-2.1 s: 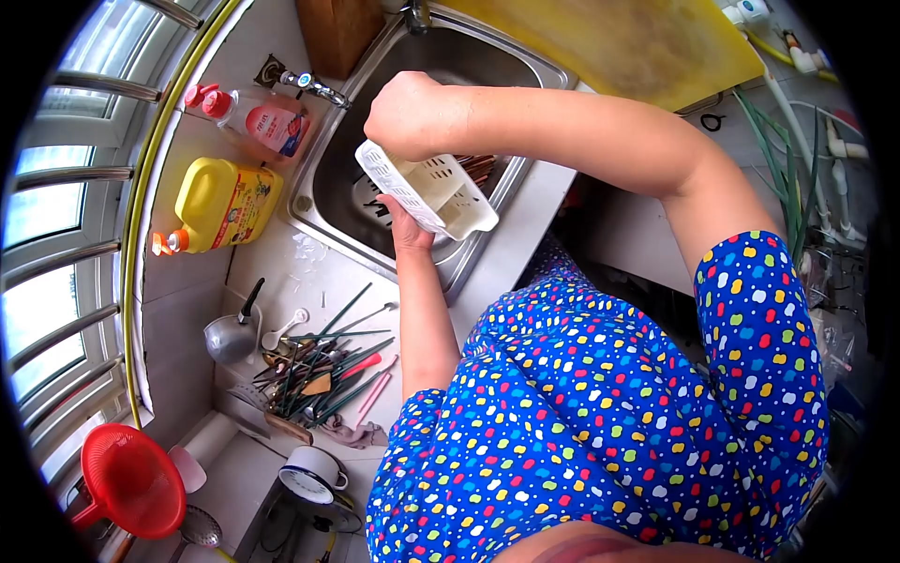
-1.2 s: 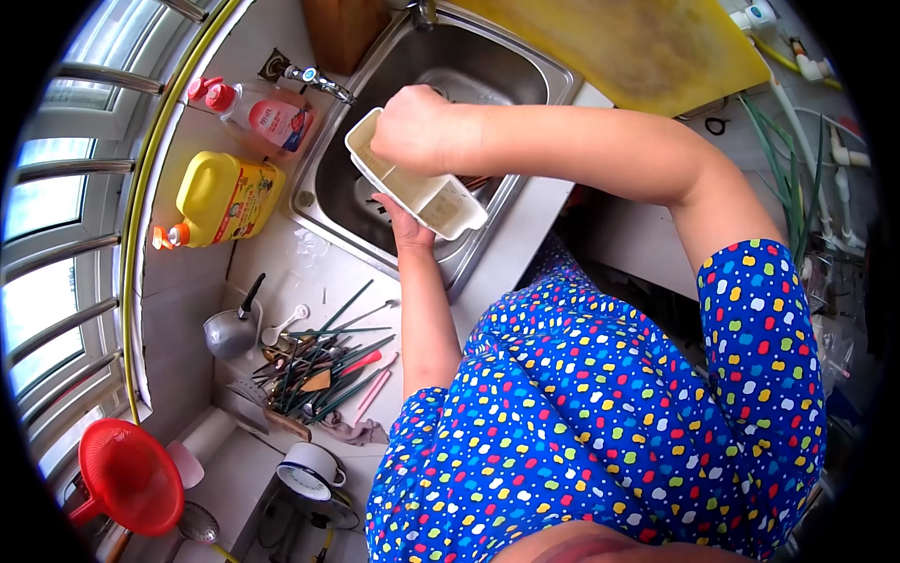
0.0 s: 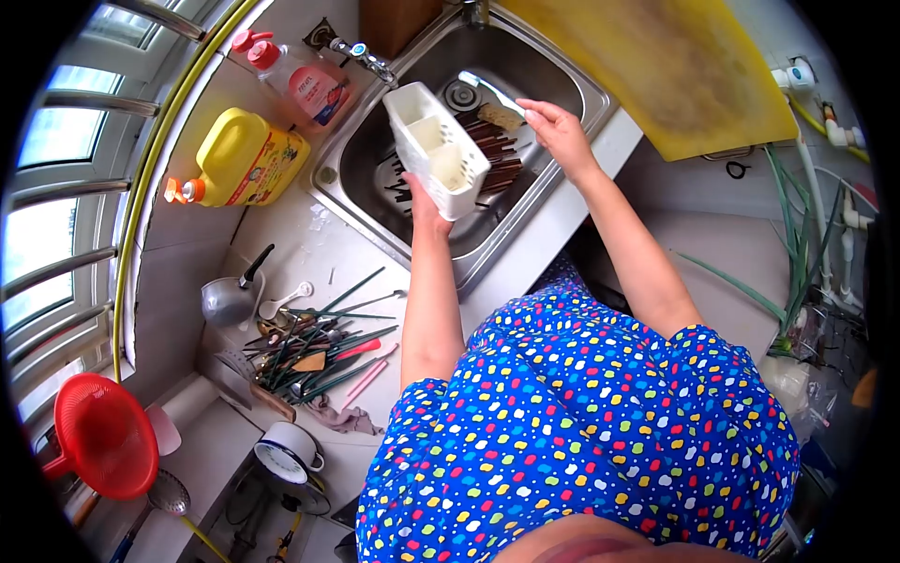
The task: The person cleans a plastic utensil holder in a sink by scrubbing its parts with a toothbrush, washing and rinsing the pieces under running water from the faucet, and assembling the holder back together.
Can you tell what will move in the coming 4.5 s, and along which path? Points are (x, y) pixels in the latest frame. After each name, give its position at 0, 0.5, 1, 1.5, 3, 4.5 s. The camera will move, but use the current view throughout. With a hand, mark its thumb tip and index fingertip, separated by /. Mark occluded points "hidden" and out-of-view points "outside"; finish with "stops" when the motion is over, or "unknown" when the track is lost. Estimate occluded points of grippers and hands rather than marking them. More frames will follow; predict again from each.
white plastic utensil holder: (436, 148) (442, 148) (417, 161) (411, 170) (412, 139) (421, 146)
blue and white toothbrush: (496, 94) (500, 107) (477, 144) (463, 153) hidden hidden
left hand: (405, 169)/(440, 143) (403, 171)/(435, 150) (416, 168)/(436, 156) (409, 181)/(423, 167) (377, 174)/(411, 148) (379, 192)/(394, 185)
right hand: (527, 114)/(515, 104) (518, 126)/(509, 121) (485, 151)/(487, 153) (471, 198)/(447, 178) (442, 134)/(437, 129) (456, 136)/(456, 134)

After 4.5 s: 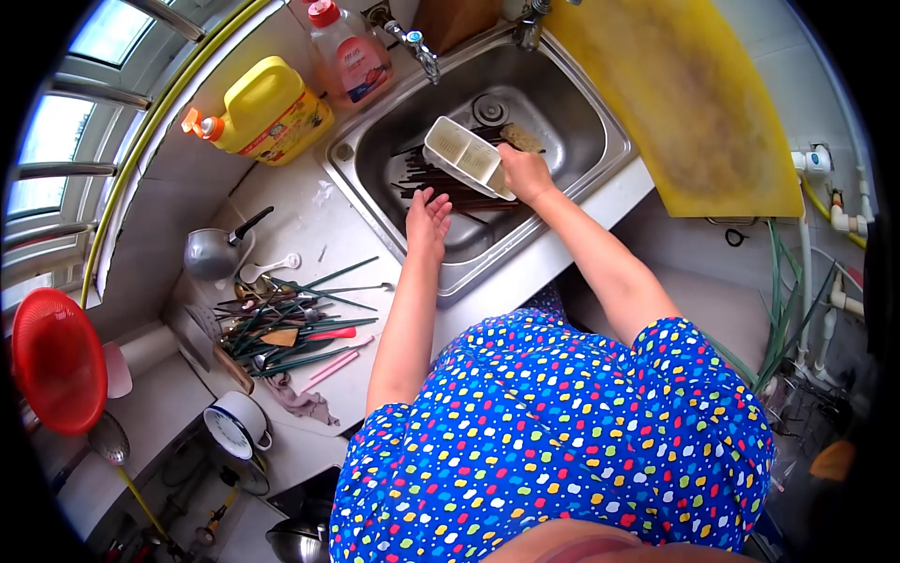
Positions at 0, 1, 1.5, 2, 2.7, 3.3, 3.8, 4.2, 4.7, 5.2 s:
white plastic utensil holder: (470, 159) (463, 139) (460, 137) (458, 137) (465, 165) (471, 147) (485, 143) (469, 163) stops
left hand: (417, 191)/(432, 189) (435, 65)/(440, 42) (458, 42)/(452, 41) (458, 58)/(449, 50) (421, 195)/(424, 189) (420, 190)/(431, 188) (425, 189)/(438, 188) (421, 189)/(436, 188) (413, 190)/(435, 189) (413, 189)/(434, 189)
right hand: (506, 159)/(506, 157) (495, 144)/(498, 142) (490, 139)/(492, 137) (493, 141)/(492, 137) (500, 165)/(499, 163) (504, 152)/(506, 152) (515, 154)/(519, 154) (506, 163)/(507, 161) (513, 162)/(504, 155) (509, 163)/(512, 163)

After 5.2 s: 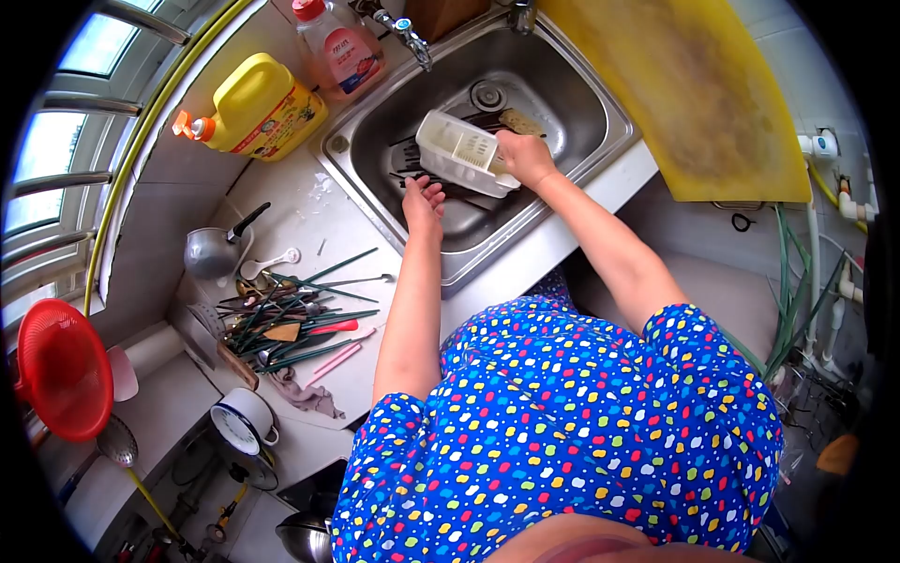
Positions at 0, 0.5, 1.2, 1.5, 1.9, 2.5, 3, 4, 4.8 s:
white plastic utensil holder: (465, 153) (469, 151) (477, 162) (474, 177) (463, 157) (482, 127) (473, 142) (469, 159) (467, 145)
left hand: (408, 178)/(429, 177) (408, 178)/(429, 177) (402, 176)/(424, 179) (435, 164)/(468, 168) (437, 169)/(453, 164) (448, 187)/(449, 194) (434, 187)/(438, 187) (430, 184)/(436, 185) (415, 181)/(432, 182)
right hand: (502, 147)/(505, 147) (505, 147)/(507, 145) (503, 129)/(499, 127) (486, 136)/(481, 132) (478, 119)/(488, 88) (506, 142)/(508, 137) (503, 153)/(503, 148) stops

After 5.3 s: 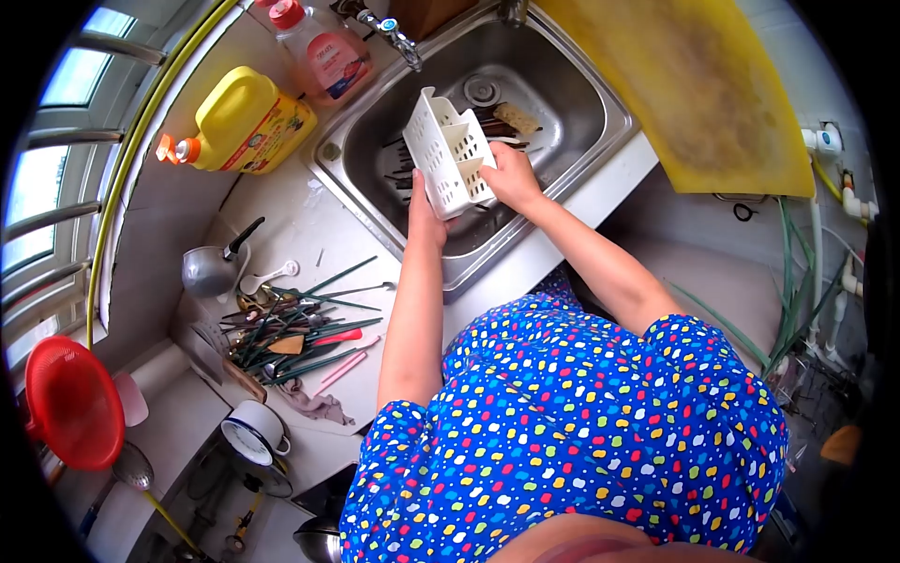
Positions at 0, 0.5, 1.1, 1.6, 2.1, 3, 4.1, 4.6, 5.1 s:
white plastic utensil holder: (449, 152) (440, 154) (440, 155) (465, 164) (467, 164) (468, 168) (450, 160) (462, 159) (458, 152)
blue and white toothbrush: (508, 142) (493, 138) (488, 146) (521, 109) hidden hidden hidden hidden hidden
left hand: (418, 172)/(439, 172) (408, 174)/(450, 169) (406, 178)/(449, 167) (422, 172)/(465, 165) (426, 172)/(465, 165) (426, 169)/(464, 163) (438, 168)/(458, 161) stops
right hand: (483, 166)/(480, 157) (508, 132)/(509, 128) (507, 159)/(509, 158) (560, 113)/(550, 105) (512, 114)/(508, 108) (520, 118)/(517, 114) (491, 103)/(485, 99) (485, 95)/(480, 92) (481, 91)/(478, 90)

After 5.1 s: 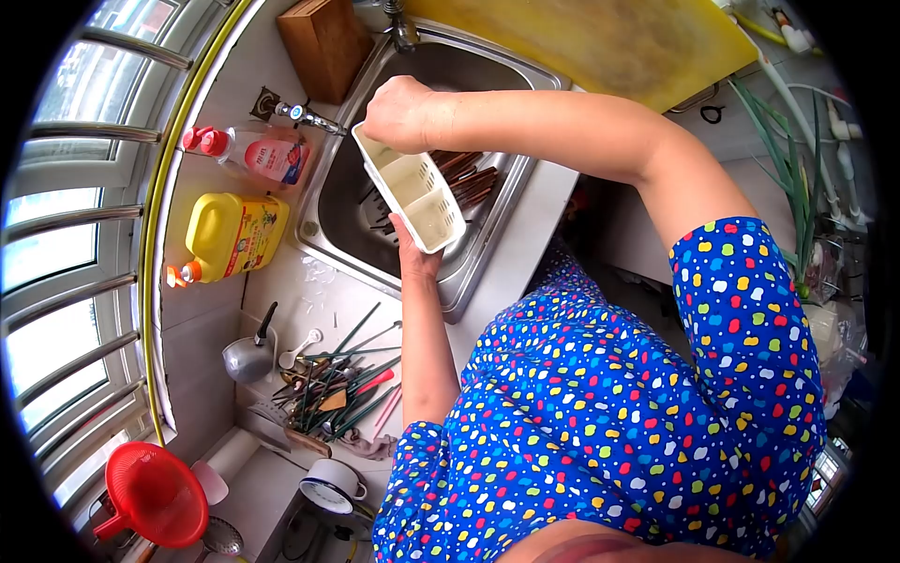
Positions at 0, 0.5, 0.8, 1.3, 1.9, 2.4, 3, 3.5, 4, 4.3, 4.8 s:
white plastic utensil holder: (411, 190) (411, 186) (404, 190) (408, 191) (399, 204) (416, 201) (407, 196) (400, 194) (393, 187) (396, 174) (422, 157)
blue and white toothbrush: hidden hidden hidden hidden hidden hidden hidden (428, 174) (395, 192) (384, 143) (421, 121)
chrome faucet lever with blue cap: (316, 121) (316, 121) (316, 121) (316, 121) (316, 121) (316, 121) (316, 121) (316, 121) (316, 121) (309, 117) (342, 75)
left hand: (393, 211)/(418, 196) (390, 212)/(415, 197) (383, 215)/(413, 197) (386, 218)/(413, 195) (391, 216)/(421, 196) (390, 225)/(419, 194) (388, 221)/(417, 194) (381, 211)/(414, 184) (388, 215)/(418, 195) (391, 204)/(428, 187) (401, 189)/(434, 181)
right hand: (391, 135)/(389, 134) (396, 132)/(392, 131) (387, 136)/(384, 134) (390, 143)/(387, 141) (387, 158)/(384, 152) (388, 159)/(384, 154) (402, 163)/(394, 159) (480, 152)/(463, 153) (415, 186)/(416, 181) (313, 113)/(326, 86) (378, 81)/(364, 51)

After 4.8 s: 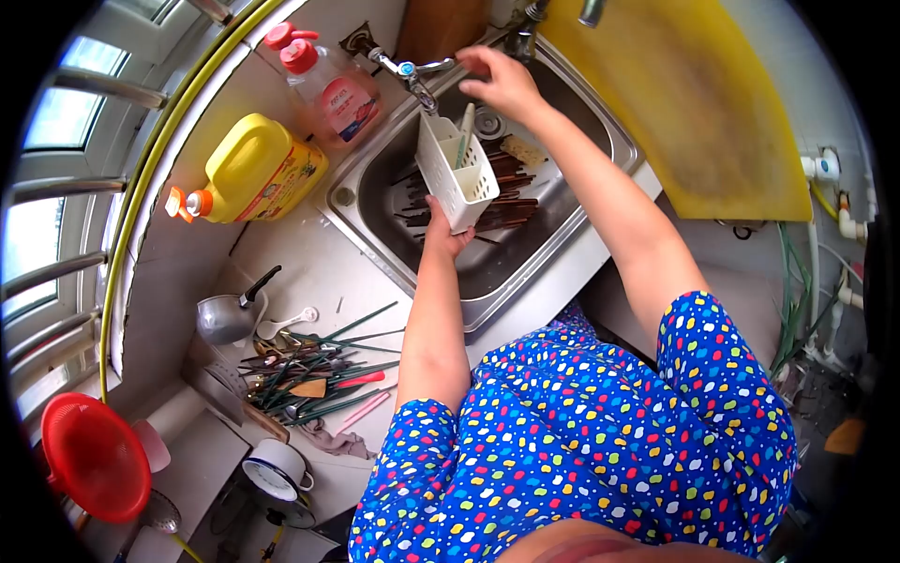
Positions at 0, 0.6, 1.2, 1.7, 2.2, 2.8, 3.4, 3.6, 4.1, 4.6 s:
white plastic utensil holder: (456, 169) (457, 163) (463, 140) (472, 144) (473, 144) (477, 141) (481, 134) stops
blue and white toothbrush: (465, 135) (485, 159) hidden hidden hidden hidden hidden hidden hidden hidden
left hand: (427, 193)/(458, 195) (414, 188)/(413, 194) (438, 170)/(418, 153) (441, 166)/(430, 159) (440, 166)/(438, 158) (446, 168)/(430, 156) (454, 162)/(435, 151) (454, 161)/(439, 150) (445, 162)/(440, 160) (443, 161)/(438, 159)
right hand: (462, 85)/(459, 53) (500, 163)/(490, 153) (488, 141)/(487, 139) (487, 148)/(487, 150) (489, 150)/(491, 148) (466, 171)/(468, 167) (460, 164)/(462, 161) (462, 157)/(469, 153) (466, 153)/(471, 152) (458, 165)/(463, 158)

